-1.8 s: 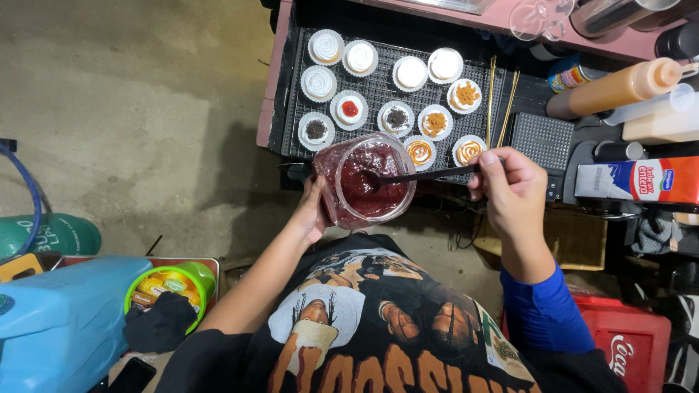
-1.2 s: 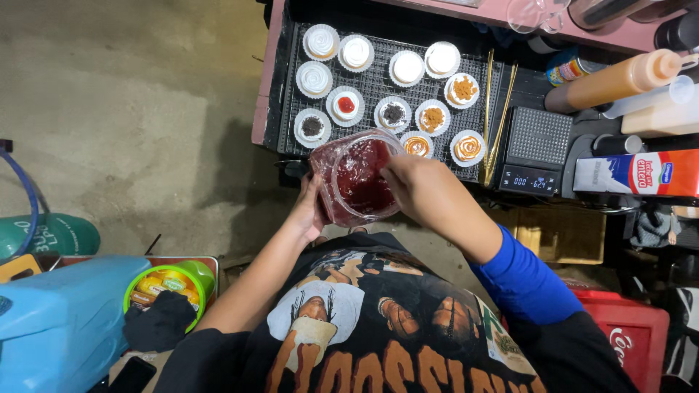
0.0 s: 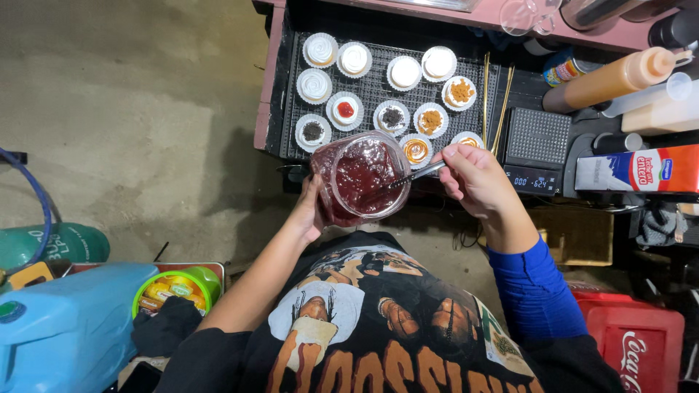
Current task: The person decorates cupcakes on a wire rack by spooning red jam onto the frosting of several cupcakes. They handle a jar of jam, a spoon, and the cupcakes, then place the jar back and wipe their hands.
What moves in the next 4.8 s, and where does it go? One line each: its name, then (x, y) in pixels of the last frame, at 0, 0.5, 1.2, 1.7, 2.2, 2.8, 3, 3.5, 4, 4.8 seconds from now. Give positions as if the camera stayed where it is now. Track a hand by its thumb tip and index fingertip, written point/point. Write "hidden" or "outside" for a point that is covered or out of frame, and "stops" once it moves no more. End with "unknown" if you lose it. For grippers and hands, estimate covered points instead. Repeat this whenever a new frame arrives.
long black spoon: (413, 177) (417, 166) (433, 180) (374, 168) (358, 177) (395, 177) (394, 175) (391, 197) (409, 174) (440, 175)
right hand: (449, 152)/(438, 162) (475, 149)/(462, 156) (514, 183)/(499, 184) (392, 188)/(387, 173) (360, 175)/(360, 173) (425, 143)/(414, 156) (434, 150)/(424, 160) (417, 179)/(413, 183) (452, 145)/(440, 156) (517, 171)/(500, 175)

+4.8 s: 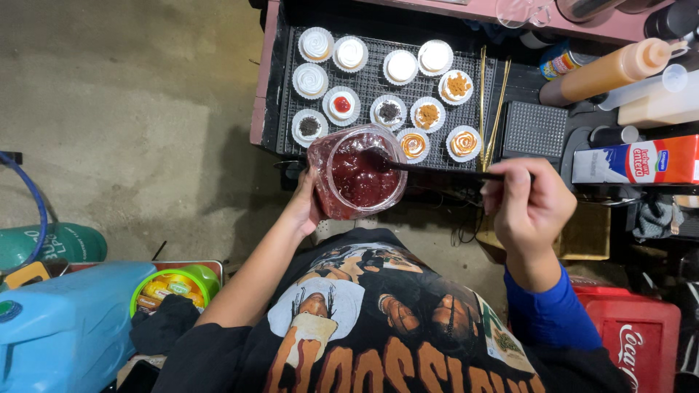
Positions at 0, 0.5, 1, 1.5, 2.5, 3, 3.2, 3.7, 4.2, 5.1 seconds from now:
long black spoon: (439, 170) (397, 173) (370, 175) (382, 177) (388, 163) (373, 184) (388, 179) (391, 184) (388, 170) (407, 162)
right hand: (517, 165)/(500, 170) (425, 192)/(423, 185) (371, 163)/(376, 168) (413, 144)/(403, 159) (418, 159)/(411, 158) (402, 213)/(396, 197) (409, 211)/(407, 198) (411, 201)/(414, 199) (423, 160)/(419, 165) (467, 142)/(454, 151)

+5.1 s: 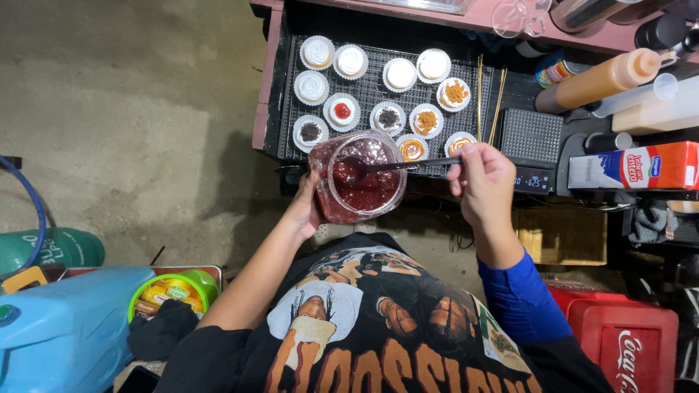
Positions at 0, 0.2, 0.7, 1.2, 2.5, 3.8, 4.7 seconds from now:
long black spoon: (410, 165) (406, 165) (402, 173) (395, 175) (411, 180) (428, 167) (435, 173)
right hand: (468, 145)/(456, 154) (455, 157)/(446, 161) (426, 189)/(427, 187) (420, 185)/(422, 184) (473, 183)/(460, 182) (495, 160)/(480, 164) (492, 167)/(478, 170)

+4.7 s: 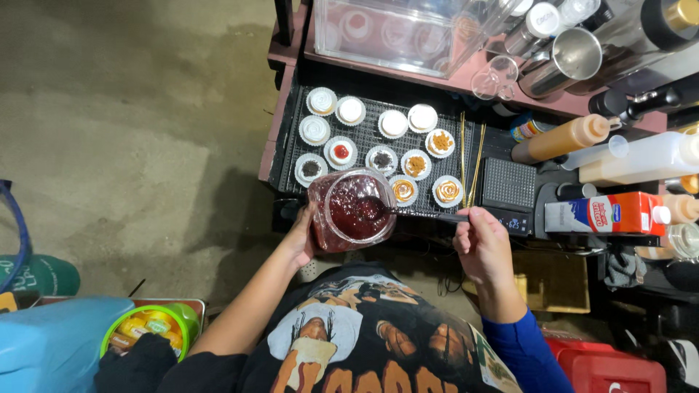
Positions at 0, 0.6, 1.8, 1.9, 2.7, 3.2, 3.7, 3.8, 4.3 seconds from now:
long black spoon: (424, 214) (430, 202) (385, 113) stops
right hand: (475, 211)/(462, 214) (490, 200)/(477, 202) (416, 116)/(408, 116) (415, 116)/(407, 117) (411, 115)/(404, 115) (411, 116)/(405, 116) (406, 119)/(401, 118) (407, 120)/(402, 120) (414, 124)/(408, 122)

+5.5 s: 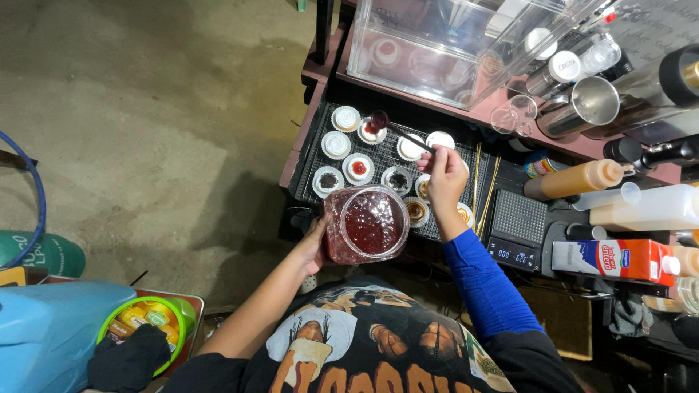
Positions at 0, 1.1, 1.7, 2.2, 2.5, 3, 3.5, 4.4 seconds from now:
clear plastic jar of red jam: (366, 225) (365, 224) (367, 228) (255, 300) outside outside outside outside
long black spoon: (407, 138) (436, 220) (381, 245) hidden hidden hidden hidden hidden
left hand: (326, 213)/(331, 213) (327, 210)/(336, 208) (328, 221)/(350, 222) (199, 351)/(241, 291) outside outside outside outside
right hand: (441, 149)/(431, 147) (493, 223)/(479, 225) (424, 235)/(407, 214) (298, 311)/(280, 250) outside/(166, 390) outside outside unknown

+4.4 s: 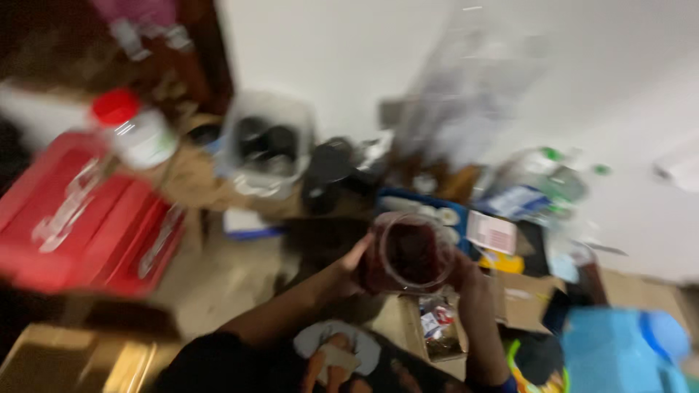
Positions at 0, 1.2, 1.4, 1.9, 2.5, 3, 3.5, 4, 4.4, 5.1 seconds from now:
clear plastic jar of red jam: (407, 253) (176, 223) (171, 212) (158, 198) (110, 178) (92, 163) (98, 165) (110, 165) (109, 168) (90, 170)
black round jar lid: (204, 134) (204, 134) (204, 134) (170, 154) (127, 129) (122, 163) (118, 163) (121, 158) (123, 167) (122, 171)
left hand: (370, 234)/(402, 238) (152, 241)/(183, 243) (142, 224)/(176, 231) (127, 210)/(155, 214) (135, 200)/(78, 182) (128, 177)/(72, 147) (129, 177)/(79, 151) (143, 179)/(95, 155) (139, 178)/(86, 156) (119, 174)/(81, 148)
right hand: (475, 262)/(448, 249) (164, 177)/(189, 199) (172, 166)/(197, 188) (146, 160)/(153, 137) (96, 145)/(103, 124) (102, 180)/(90, 142) (103, 184)/(80, 146) (96, 172)/(93, 140) (112, 184)/(86, 150) (96, 182)/(92, 150)

